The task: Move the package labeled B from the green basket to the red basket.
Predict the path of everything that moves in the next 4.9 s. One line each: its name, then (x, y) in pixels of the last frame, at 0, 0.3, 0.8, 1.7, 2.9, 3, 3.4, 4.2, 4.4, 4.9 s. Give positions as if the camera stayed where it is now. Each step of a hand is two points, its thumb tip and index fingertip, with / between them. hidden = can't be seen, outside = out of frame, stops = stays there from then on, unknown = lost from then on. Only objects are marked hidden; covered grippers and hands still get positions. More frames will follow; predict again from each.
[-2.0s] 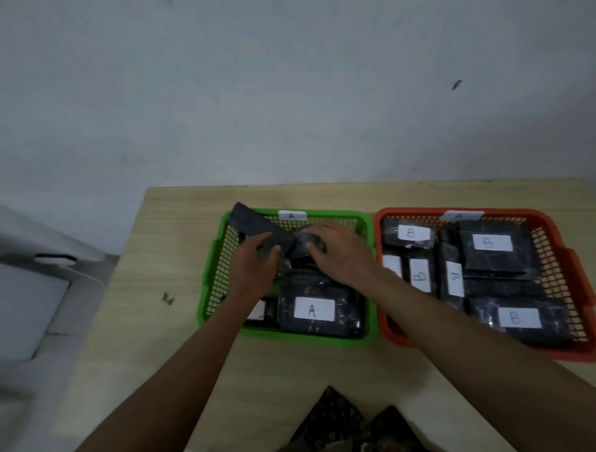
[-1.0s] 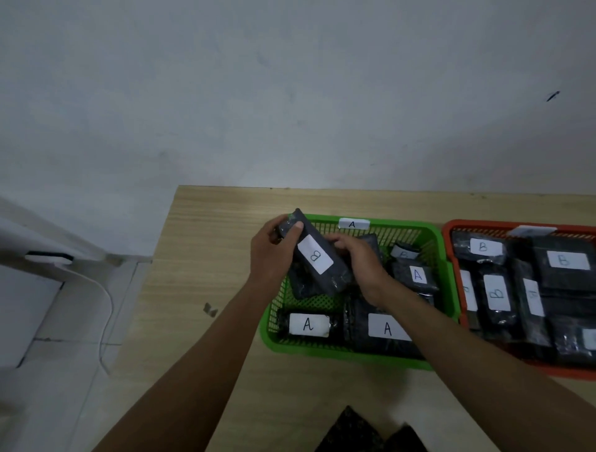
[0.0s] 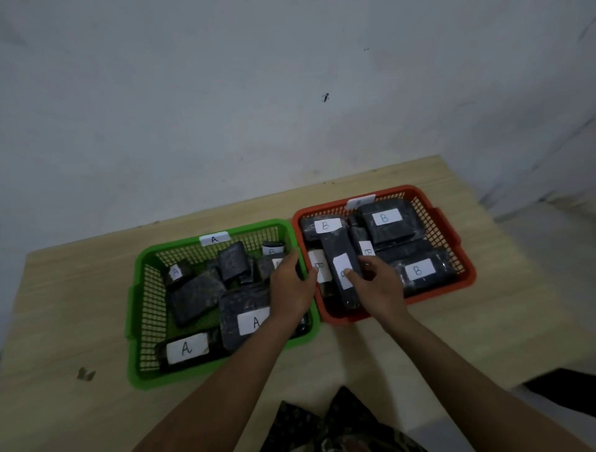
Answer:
long black package labeled B: (342, 267) (331, 275) (326, 272) stops
medium black package labeled B: (232, 261) (232, 261) (232, 261) (225, 266) (331, 251) (354, 248) stops
medium flat black package labeled A: (197, 296) (197, 296) (197, 296) (197, 296) (197, 296) (197, 296) (197, 296) (204, 286) (200, 290) (197, 290)
left hand: (316, 265)/(304, 248) (317, 262)/(308, 254) (316, 262)/(305, 248) (203, 271)/(195, 260) (304, 242)/(297, 234) (318, 250)/(308, 238) (317, 268)/(310, 247) (211, 283)/(203, 275) (186, 296)/(180, 285) (201, 316)/(185, 281)
right hand: (344, 268)/(352, 258) (335, 274)/(339, 264) (332, 270)/(331, 265) (236, 275)/(221, 252) (337, 252)/(343, 244) (360, 248)/(367, 240) (360, 252)/(364, 244) (241, 263)/(242, 255) (205, 271)/(213, 271) (195, 277)/(201, 275)

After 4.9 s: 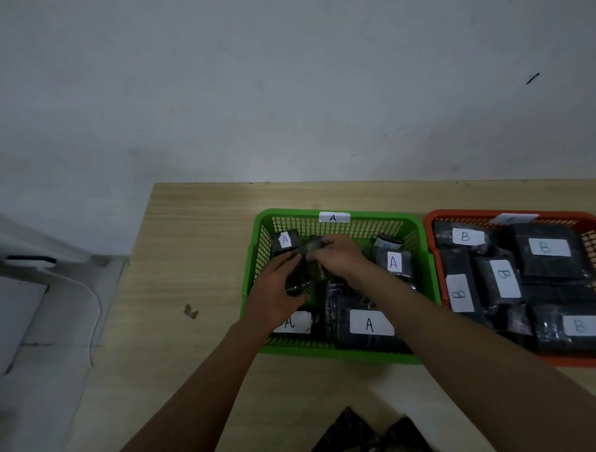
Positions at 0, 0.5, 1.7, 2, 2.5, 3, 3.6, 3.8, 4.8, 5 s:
medium flat black package labeled A: (303, 266) (297, 250) (292, 276) (290, 286) (295, 283) stops
left hand: (307, 296)/(297, 255) (293, 262)/(292, 252) (253, 253)/(260, 260) (253, 252)/(261, 262) (301, 257)/(298, 237) (310, 238)/(308, 228) (303, 221)/(301, 203) (305, 217)/(302, 204) (304, 216)/(302, 209) (303, 216)/(302, 209)
right hand: (309, 255)/(313, 253) (317, 242)/(318, 234) (318, 268)/(308, 259) (306, 282)/(303, 266) (331, 258)/(326, 238) (334, 229)/(320, 231) (324, 248)/(326, 236) (325, 243)/(324, 228) (358, 259)/(358, 250) (350, 252)/(351, 238)

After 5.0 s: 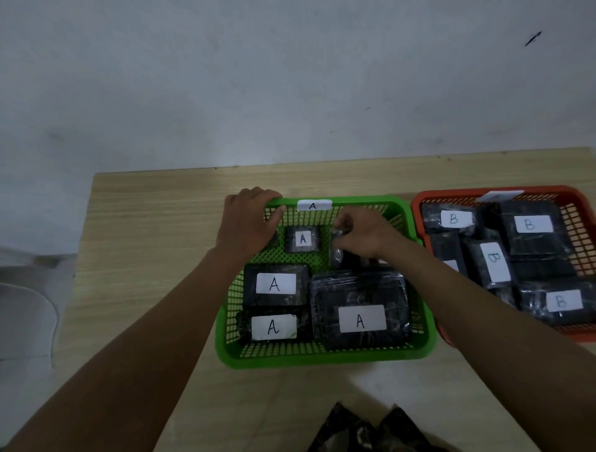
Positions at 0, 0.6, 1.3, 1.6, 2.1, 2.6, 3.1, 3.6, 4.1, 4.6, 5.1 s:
slim package covered by a white A label: (337, 246) (336, 223) (328, 237) (327, 243) (327, 243) (327, 243) (327, 243) (327, 243) (327, 243) (327, 243) hidden
small square black package labeled A: (384, 253) (384, 253) (384, 253) (367, 252) (378, 246) (355, 237) (297, 268) (269, 290) stops
small black cube package labeled A: hidden hidden hidden hidden hidden (379, 252) (379, 252) (379, 252) (366, 258) (362, 244) (368, 232)
left hand: (280, 207)/(278, 199) (281, 207)/(278, 198) (280, 207)/(277, 199) (283, 214)/(279, 195) (347, 238)/(340, 224) (332, 237)/(334, 229) (252, 247)/(236, 226) (224, 262)/(226, 249) (226, 263)/(221, 246) (289, 251)/(274, 232) (354, 243)/(347, 233)
right hand: (334, 244)/(334, 229) (340, 239)/(347, 228) (316, 250)/(340, 234) (361, 234)/(351, 225) (365, 268)/(369, 213) (397, 214)/(392, 200) (304, 251)/(301, 241) (277, 273)/(277, 264) (376, 266)/(366, 244) (352, 260)/(366, 225) (371, 256)/(389, 216)

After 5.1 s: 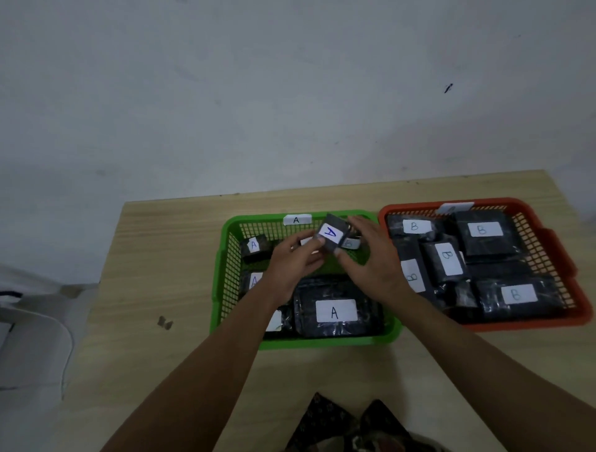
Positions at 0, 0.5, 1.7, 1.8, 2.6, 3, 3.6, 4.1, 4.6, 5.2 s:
small square black package labeled A: (253, 281) (253, 281) (253, 281) (253, 281) (265, 280) stops
small black cube package labeled A: (333, 231) (349, 241) hidden hidden (354, 260) stops
small black package labeled B: (351, 242) (351, 242) (351, 242) (351, 242) (351, 242) (351, 242) (346, 236) (341, 230) (415, 244) (488, 247)
left hand: (322, 240)/(319, 235) (339, 232)/(336, 226) (288, 243)/(286, 231) (272, 241)/(269, 225) (224, 253)/(223, 236) (225, 255)/(225, 234) (226, 256)/(222, 236) (287, 248)/(278, 232) (418, 250)/(416, 239) (477, 260)/(460, 239)
right hand: (335, 248)/(349, 217) (340, 244)/(343, 218) (311, 256)/(319, 242) (316, 253)/(314, 241) (275, 294)/(260, 270) (283, 259)/(282, 249) (341, 240)/(342, 240) (345, 222)/(339, 220) (430, 237)/(423, 227) (493, 265)/(496, 234)

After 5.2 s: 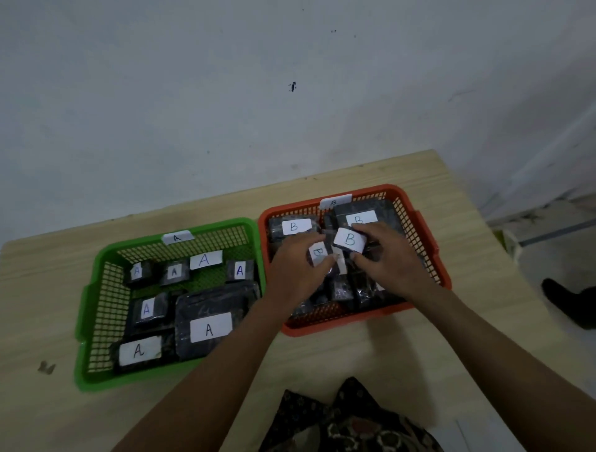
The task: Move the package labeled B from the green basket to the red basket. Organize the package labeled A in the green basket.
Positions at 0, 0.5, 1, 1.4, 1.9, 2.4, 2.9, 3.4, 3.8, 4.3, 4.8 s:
small square black package labeled A: (149, 308) (149, 308) (149, 308) (149, 308) (149, 308) (149, 308) (149, 308) (149, 308) (150, 307) (150, 258) (143, 311)
small black package labeled B: (350, 240) (359, 257) stops
large flat black package labeled A: (210, 326) (210, 326) (210, 326) (210, 325) (201, 291) (199, 305) (208, 326) (195, 335) stops
left hand: (333, 255)/(321, 235) (342, 272)/(332, 239) (286, 281)/(277, 254) (204, 331)/(197, 303) (184, 300)/(172, 267) (177, 307)/(172, 284) (193, 320)/(180, 301) (143, 355)/(143, 324) (136, 366)/(144, 335) (119, 353)/(128, 327) (115, 345)/(117, 335)
right hand: (352, 257)/(353, 226) (368, 269)/(359, 251) (319, 258)/(316, 246) (214, 324)/(216, 295) (202, 279)/(201, 265) (208, 278)/(212, 278) (216, 318)/(217, 292) (161, 317)/(169, 308) (157, 324)/(149, 294) (146, 279)/(156, 249) (146, 328)/(142, 301)

